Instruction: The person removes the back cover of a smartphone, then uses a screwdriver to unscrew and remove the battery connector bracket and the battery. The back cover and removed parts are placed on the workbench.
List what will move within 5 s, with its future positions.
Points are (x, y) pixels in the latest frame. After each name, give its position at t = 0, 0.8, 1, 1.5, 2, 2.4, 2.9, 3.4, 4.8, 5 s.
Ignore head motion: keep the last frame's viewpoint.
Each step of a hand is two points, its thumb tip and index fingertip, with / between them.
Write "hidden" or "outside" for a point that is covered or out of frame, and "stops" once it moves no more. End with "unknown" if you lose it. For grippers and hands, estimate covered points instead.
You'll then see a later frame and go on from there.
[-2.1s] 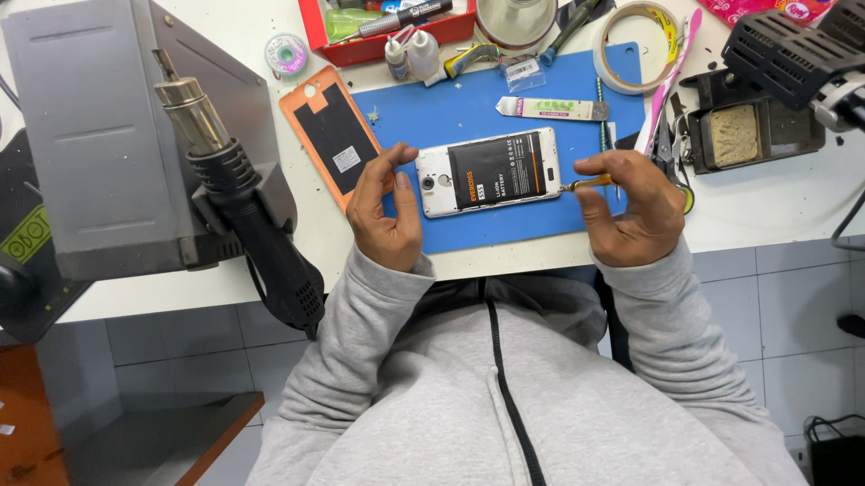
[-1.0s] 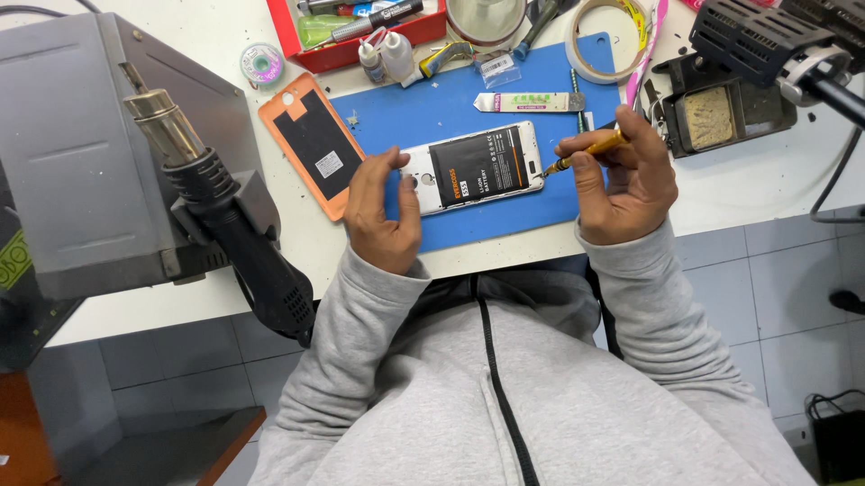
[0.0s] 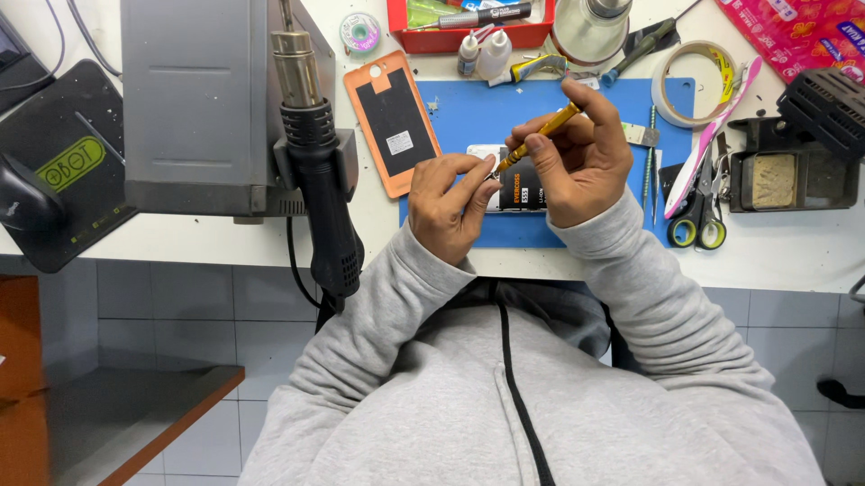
yellow precision screwdriver: (541, 134) (535, 120) (528, 129) (513, 134) (520, 129) (514, 143) (524, 145) (532, 137) stops
left hand: (494, 182)/(494, 161) (519, 213)/(480, 142) (518, 212)/(484, 138) (516, 216)/(471, 134) (516, 221)/(468, 133) (518, 229)/(473, 137) (518, 229)/(477, 141) (516, 225)/(476, 139) (517, 222)/(485, 141) (517, 222)/(485, 142)
right hand: (530, 138)/(563, 87) (526, 125)/(546, 78) (514, 131)/(525, 99) (506, 139)/(498, 111) (513, 133)/(506, 106) (507, 152)/(499, 120) (517, 151)/(512, 126) (528, 139)/(519, 113) (518, 151)/(525, 99) (515, 148)/(527, 95)

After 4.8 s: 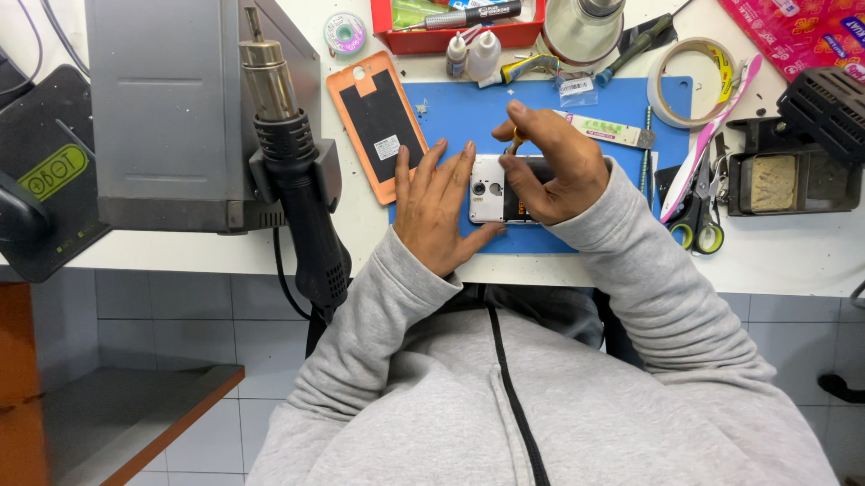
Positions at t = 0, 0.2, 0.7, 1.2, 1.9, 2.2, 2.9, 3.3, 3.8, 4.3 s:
yellow precision screwdriver: (518, 138) (523, 139) (536, 130) (531, 138) (524, 132) (512, 129) (475, 136) (482, 130) (487, 134) (492, 130)
left hand: (507, 226)/(472, 144) (507, 226)/(472, 145) (507, 222)/(470, 151) (473, 194)/(471, 194) (499, 208)/(466, 163) (514, 221)/(469, 168) stops
right hand: (504, 156)/(509, 103) (502, 153)/(511, 99) (516, 140)/(546, 86) (514, 150)/(550, 88) (506, 141)/(547, 85) (495, 139)/(527, 87) (460, 146)/(453, 116) (482, 138)/(479, 97) (477, 142)/(484, 100) (484, 141)/(497, 90)

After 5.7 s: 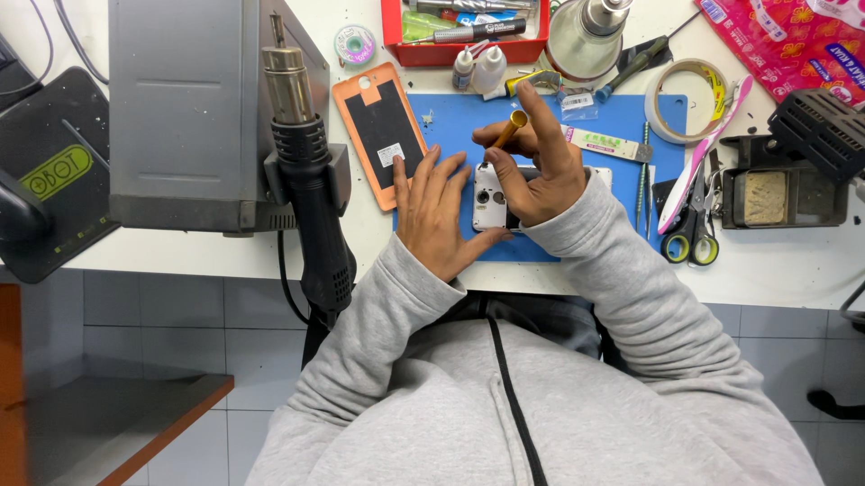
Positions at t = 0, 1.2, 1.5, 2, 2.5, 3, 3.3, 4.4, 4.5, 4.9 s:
yellow precision screwdriver: (507, 134) (492, 170) (484, 185) (489, 190) (484, 201) (476, 221) (464, 225) (479, 219) stops
left hand: (515, 233)/(470, 171) (450, 196)/(458, 186) (459, 200)/(464, 187) (457, 201)/(464, 188) (457, 199)/(464, 187) (450, 208)/(466, 186) (453, 214)/(467, 189) (436, 212)/(466, 183) (443, 213)/(471, 186) (445, 210)/(469, 178)
right hand: (490, 152)/(523, 88) (478, 180)/(482, 130) (472, 196)/(469, 154) (481, 200)/(481, 164) (472, 211)/(474, 182) (460, 223)/(468, 205) (463, 227)/(458, 213) (485, 211)/(470, 193) (475, 230)/(470, 202) (483, 217)/(468, 193)

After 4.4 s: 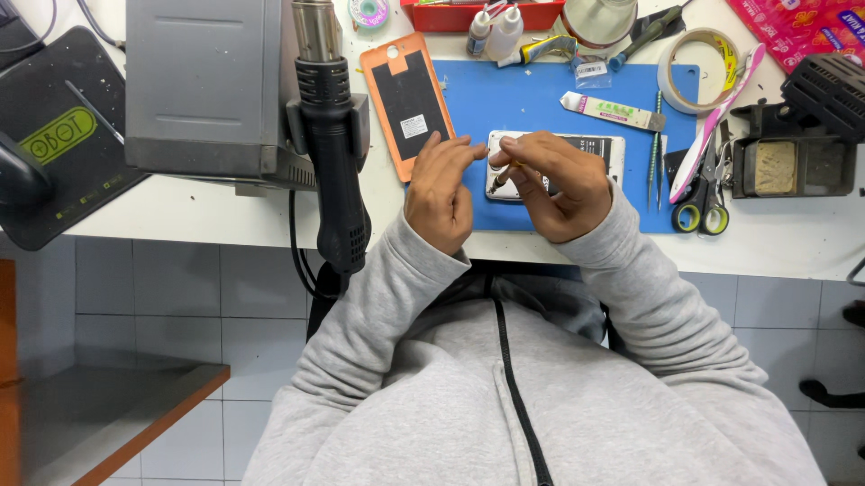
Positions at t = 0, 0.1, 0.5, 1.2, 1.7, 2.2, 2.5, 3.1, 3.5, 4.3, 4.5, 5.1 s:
yellow precision screwdriver: (504, 173) (503, 176) (506, 170) (497, 161) (501, 164) (505, 160) (504, 167) (517, 156) (517, 156) (503, 176) (503, 178) (506, 171)
right hand: (510, 166)/(497, 145) (499, 186)/(496, 155) (508, 172)/(495, 145) (498, 167)/(489, 137) (496, 177)/(489, 132) (496, 178)/(496, 129) (495, 181)/(492, 135) (509, 169)/(514, 116) (508, 169)/(512, 120) (494, 182)/(489, 158) (495, 186)/(494, 153) (498, 177)/(496, 148)

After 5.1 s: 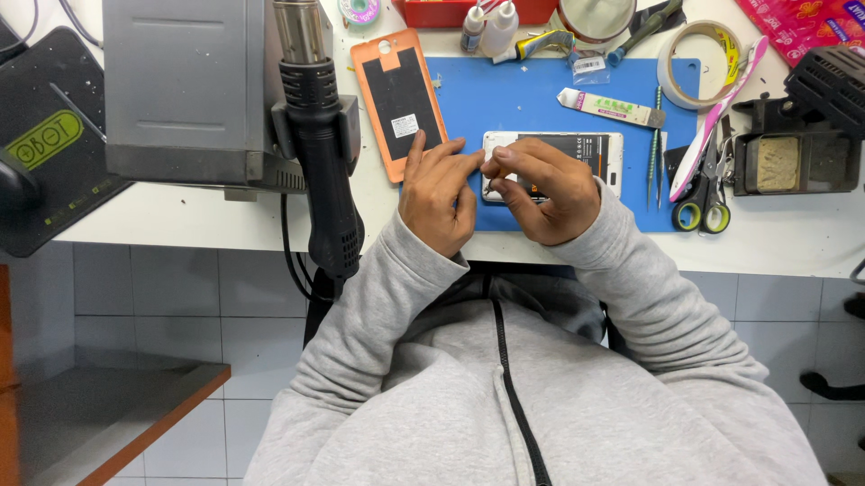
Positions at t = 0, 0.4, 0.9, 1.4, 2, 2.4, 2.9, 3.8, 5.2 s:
yellow precision screwdriver: (501, 173) (542, 143) (546, 136) (557, 163) (561, 160) (567, 165) (561, 172) (533, 191) (549, 180)
left hand: (462, 181)/(485, 153) (482, 188)/(491, 163) (494, 167)/(496, 159) (495, 179)/(491, 159) (519, 210)/(505, 144) (513, 209)/(499, 127) (513, 209)/(504, 133) (516, 207)/(500, 135) (516, 189)/(521, 164)
right hand: (493, 179)/(491, 150) (547, 144)/(573, 92) (547, 133)/(574, 87) (552, 161)/(564, 125) (561, 156)/(575, 124) (568, 163)/(585, 129) (563, 168)/(578, 146) (532, 194)/(530, 179) (536, 186)/(538, 164)

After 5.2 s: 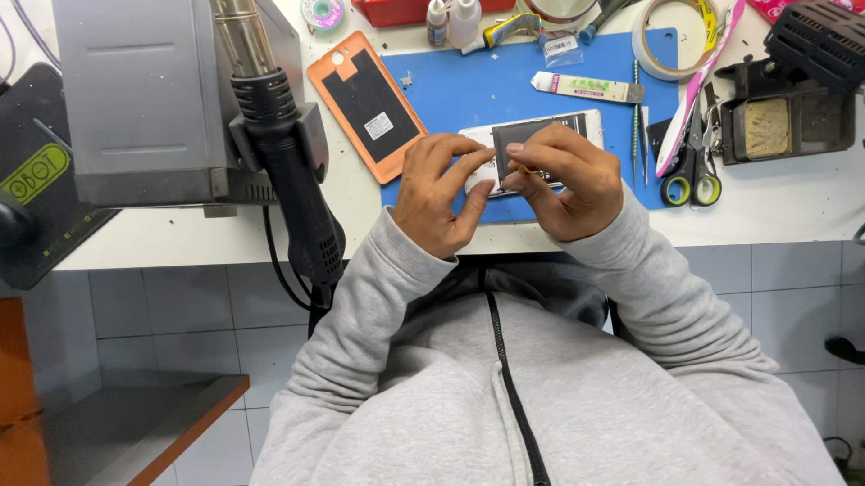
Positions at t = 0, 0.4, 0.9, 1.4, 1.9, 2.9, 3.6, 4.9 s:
yellow precision screwdriver: (520, 167) (515, 171) (512, 173) (513, 166) (515, 168) (525, 159) (534, 121) (495, 137)
left hand: (492, 179)/(495, 153) (493, 197)/(486, 140) (497, 193)/(483, 135) (496, 193)/(482, 136) (494, 189)/(481, 135) (496, 186)/(495, 143) (502, 189)/(483, 140) (498, 185)/(484, 130)
right hand: (508, 175)/(507, 152) (519, 172)/(508, 152) (513, 176)/(501, 156) (506, 175)/(499, 140) (504, 175)/(495, 141) (518, 166)/(517, 125) (525, 128)/(536, 81) (492, 142)/(487, 120)

